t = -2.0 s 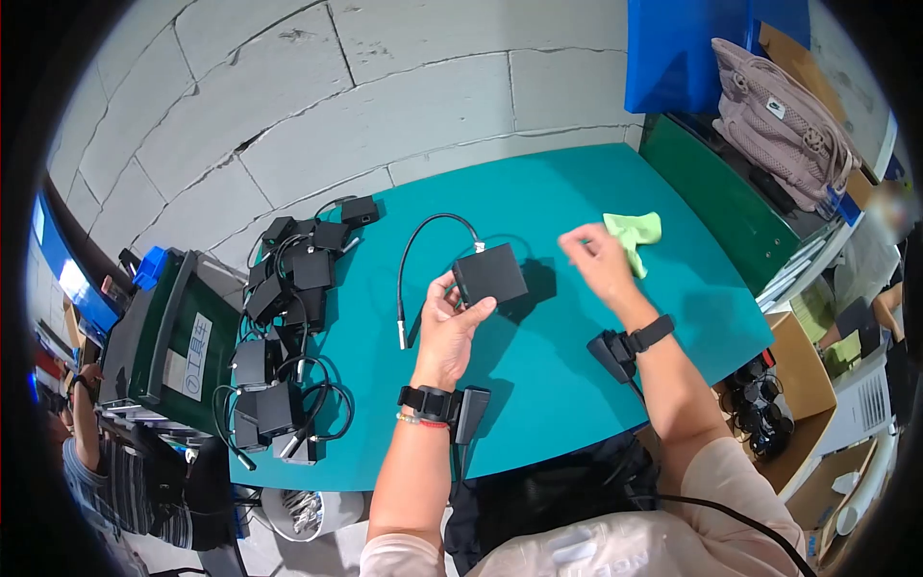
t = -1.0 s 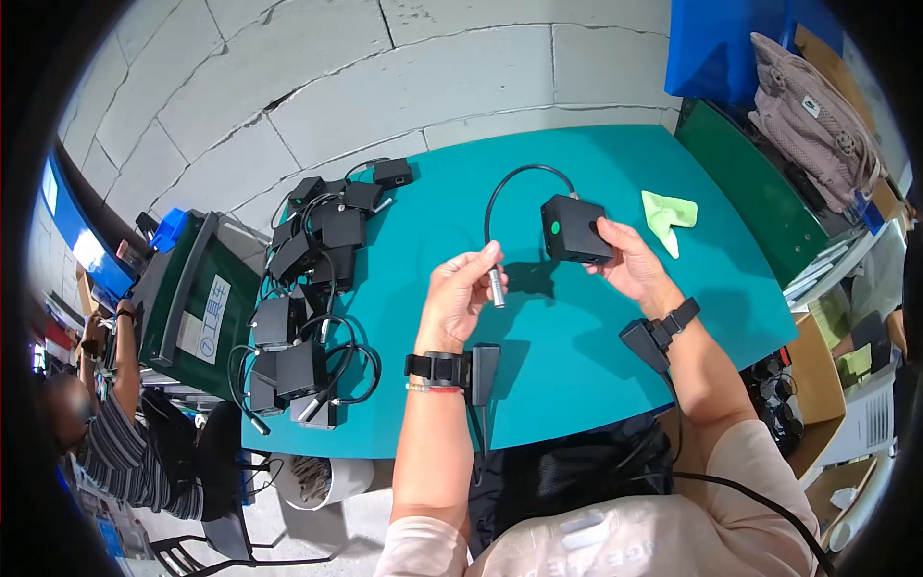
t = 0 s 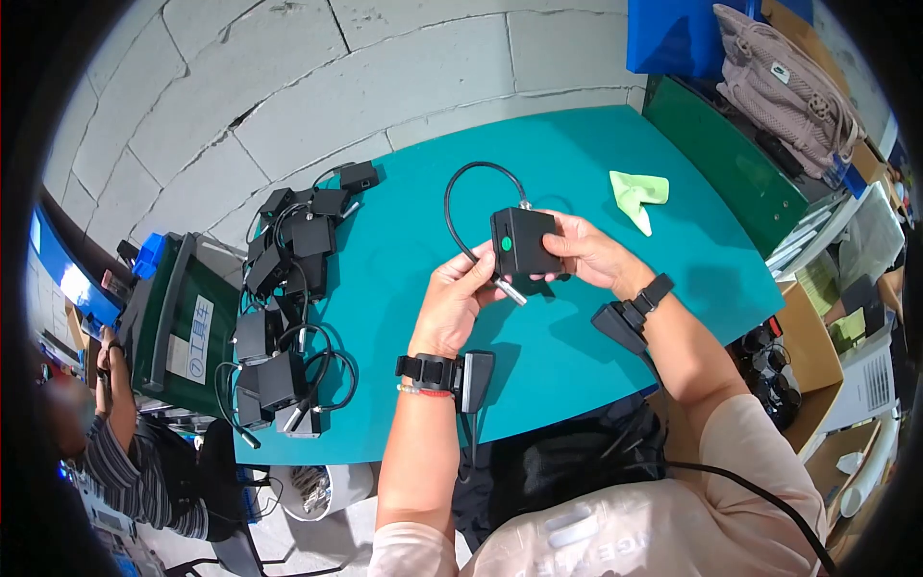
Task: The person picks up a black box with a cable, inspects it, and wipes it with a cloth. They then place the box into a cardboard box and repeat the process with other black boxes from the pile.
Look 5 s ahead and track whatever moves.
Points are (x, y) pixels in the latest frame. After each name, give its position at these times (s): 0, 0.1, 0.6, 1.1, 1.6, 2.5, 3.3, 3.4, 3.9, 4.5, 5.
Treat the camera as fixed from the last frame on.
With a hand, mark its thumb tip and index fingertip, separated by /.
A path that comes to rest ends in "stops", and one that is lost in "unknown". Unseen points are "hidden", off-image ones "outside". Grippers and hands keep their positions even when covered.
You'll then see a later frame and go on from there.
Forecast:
black box with cable: (525, 242) (525, 242) (516, 243) (515, 238) (519, 238) (514, 245) (518, 251) (514, 249) (524, 285) (545, 307) (578, 301)
left hand: (487, 250)/(499, 245) (481, 245)/(498, 251) (475, 259)/(490, 260) (472, 246)/(480, 231) (479, 244)/(496, 255) (464, 242)/(489, 249) (488, 246)/(506, 252) (497, 254)/(502, 245) (506, 264)/(505, 254) (482, 251)/(515, 244) (512, 244)/(571, 240)
right hand: (544, 234)/(522, 216) (545, 221)/(524, 213) (553, 214)/(532, 233) (534, 243)/(527, 218) (543, 221)/(522, 221) (547, 217)/(537, 251) (542, 221)/(533, 250) (539, 227)/(532, 244) (533, 249)/(518, 247) (523, 290)/(539, 271) (571, 290)/(574, 265)

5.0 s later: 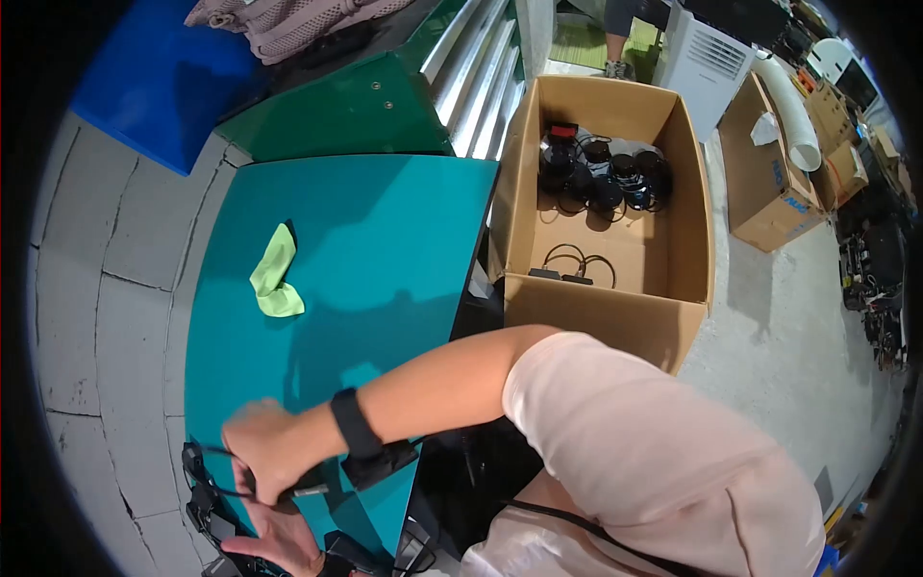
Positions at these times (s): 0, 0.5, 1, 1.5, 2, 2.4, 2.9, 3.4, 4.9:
black box with cable: (288, 488) (603, 192) (610, 290) (623, 301) hidden hidden hidden hidden hidden
black box with cable: outside outside outside outside outside outside outside outside (238, 436)
left hand: (218, 544)/(240, 460) (262, 457)/(275, 432) (256, 463)/(268, 434) (259, 464)/(270, 435) (266, 453)/(281, 427) (242, 488)/(252, 465) outside outside (237, 462)/(235, 449)
right hand: (273, 495)/(259, 474) (590, 190)/(597, 184) (601, 281)/(605, 280) (615, 300)/(629, 286) (631, 296)/(640, 279) (503, 143)/(489, 131) (241, 477)/(244, 475) (256, 448)/(263, 446) (234, 420)/(226, 410)

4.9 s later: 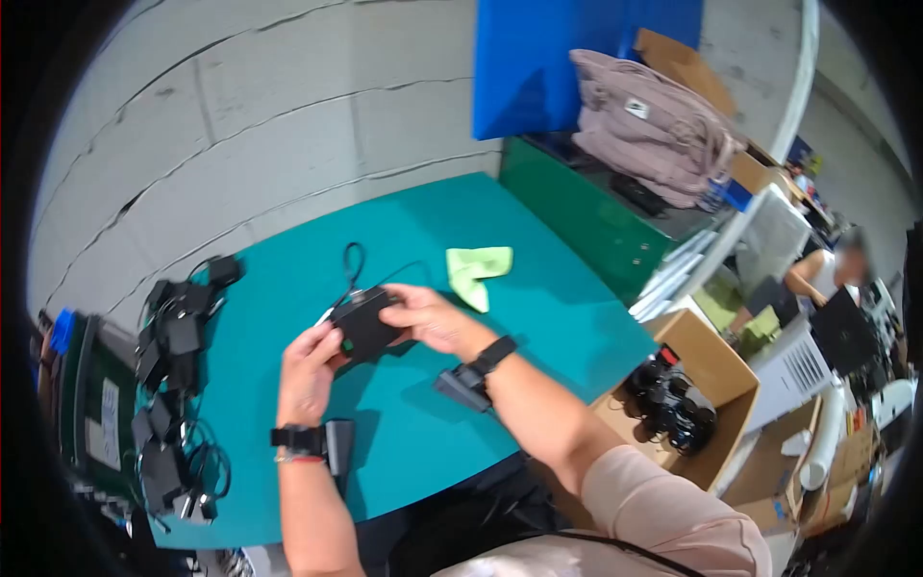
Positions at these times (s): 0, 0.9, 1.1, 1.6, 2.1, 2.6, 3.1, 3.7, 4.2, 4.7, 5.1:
black box with cable: (366, 323) (362, 325) (353, 326) (346, 327) (360, 367) (377, 378) (395, 388) (361, 361) (315, 339) (331, 351) (379, 343)
left hand: (334, 334)/(339, 325) (345, 341)/(348, 318) (345, 334)/(339, 309) (326, 326)/(330, 310) (355, 361)/(357, 336) (369, 371)/(374, 353) (381, 386)/(386, 361) (337, 342)/(350, 322) (294, 321)/(304, 320) (329, 332)/(328, 330) (309, 326)/(330, 318)
right hand: (386, 313)/(370, 297) (391, 305)/(371, 290) (384, 296)/(369, 288) (389, 290)/(371, 293) (408, 258)/(376, 284) (430, 286)/(423, 260) (453, 283)/(458, 254) (446, 245)/(434, 228) (385, 287)/(390, 316) (373, 300)/(375, 328) (392, 321)/(390, 323)

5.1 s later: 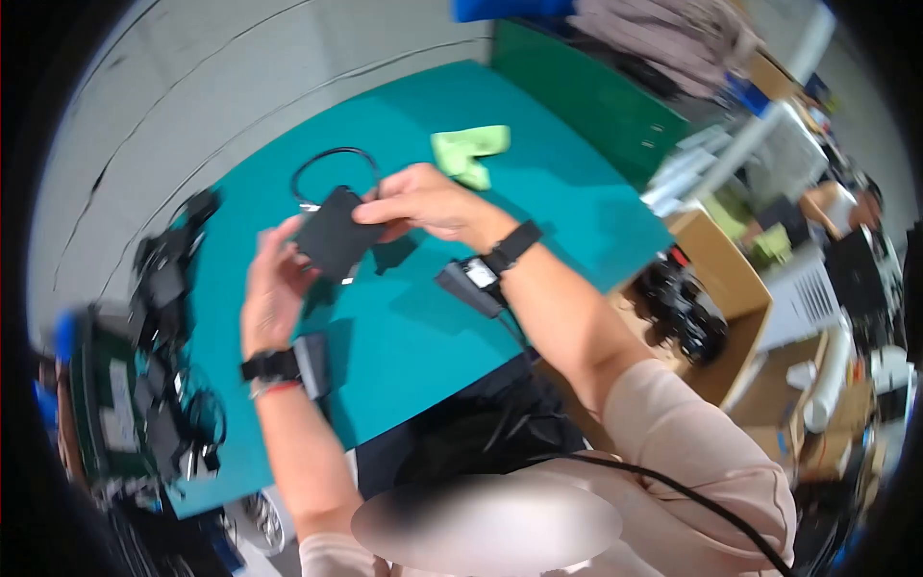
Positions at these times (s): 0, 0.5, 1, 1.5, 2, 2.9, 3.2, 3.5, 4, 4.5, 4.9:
black box with cable: (337, 234) (749, 228) (672, 386) (648, 415) (649, 416) (639, 421) (641, 420) (638, 423) (638, 429) hidden hidden
black box with cable: hidden hidden hidden hidden hidden hidden hidden hidden hidden (160, 432) (132, 418)
left hand: (272, 233)/(297, 222) (264, 248)/(269, 252) (256, 249)/(264, 253) (246, 249)/(254, 270) (245, 247)/(257, 265) (250, 250)/(259, 266) (237, 258)/(245, 272) (236, 256)/(245, 267) (241, 269)/(249, 261) (226, 274)/(231, 280) (151, 402)/(137, 424)
right hand: (361, 210)/(363, 215) (766, 250)/(758, 234) (676, 384)/(684, 381) (660, 410)/(655, 399) (662, 408)/(664, 404) (650, 426)/(651, 417) (649, 425)/(651, 414) (649, 427)/(655, 421) (645, 423)/(648, 416) (703, 275)/(702, 276) (339, 154)/(338, 176)

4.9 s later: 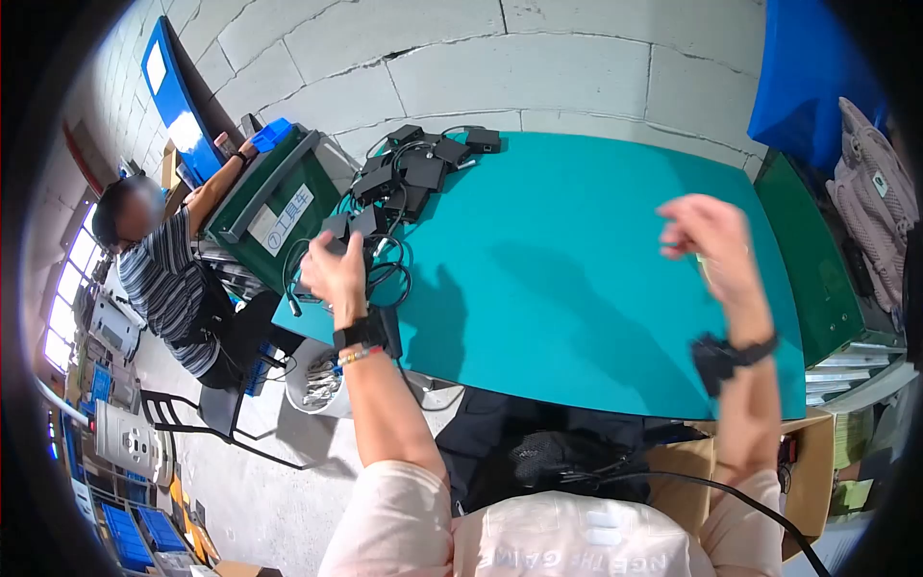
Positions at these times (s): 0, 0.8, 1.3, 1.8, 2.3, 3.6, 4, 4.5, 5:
black box with cable: (336, 232) (564, 178) (583, 208) (582, 223) (586, 228) (561, 235) (559, 231) (552, 214) (546, 212)
light green cloth: (717, 250) (717, 250) (717, 250) (717, 250) (717, 250) (717, 250) (717, 250) (717, 250) (586, 219)
left hand: (359, 237)/(325, 240) (582, 190)/(533, 176) (561, 211)/(560, 188) (550, 216)/(561, 215) (558, 224)/(565, 224) (539, 203)/(560, 212) (556, 222)/(561, 220) (554, 221)/(555, 208) (548, 219)/(551, 206)
right hand: (680, 204)/(665, 215) (635, 199)/(601, 203) (609, 213)/(603, 203) (613, 217)/(599, 211) (616, 214)/(594, 225) (583, 234)/(583, 252) (588, 233)/(588, 251) (672, 216)/(675, 210) (583, 223)/(576, 201)

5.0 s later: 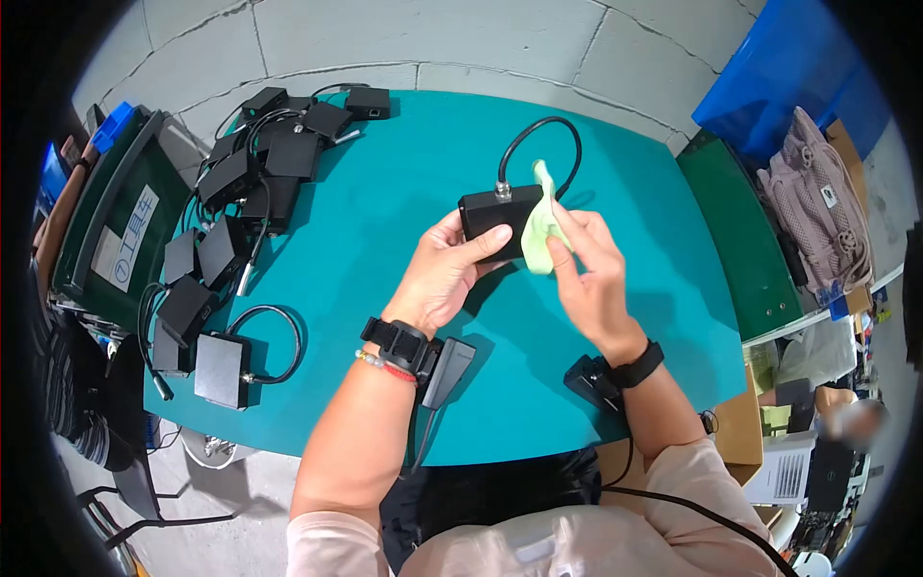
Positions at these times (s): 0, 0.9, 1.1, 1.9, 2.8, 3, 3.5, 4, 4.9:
black box with cable: (502, 222) (489, 239) (484, 246) (481, 204) (503, 215) (638, 236) (758, 412) (641, 436) (626, 427)
light green cloth: (544, 224) (493, 206) (469, 213) (624, 229) stops
left hand: (504, 232)/(499, 208) (503, 238)/(494, 208) (498, 230)/(495, 210) (463, 189)/(476, 194) (479, 197)/(493, 200) (491, 197)/(513, 216) (444, 216)/(455, 216) (415, 205)/(440, 211) (420, 212)/(438, 219)
right hand: (557, 239)/(550, 210) (511, 232)/(497, 210) (496, 244)/(485, 225) (554, 166)/(553, 164) (533, 220)/(531, 226) (655, 253)/(648, 254) (769, 424)/(763, 427) (651, 439)/(641, 446) (631, 436)/(650, 445)

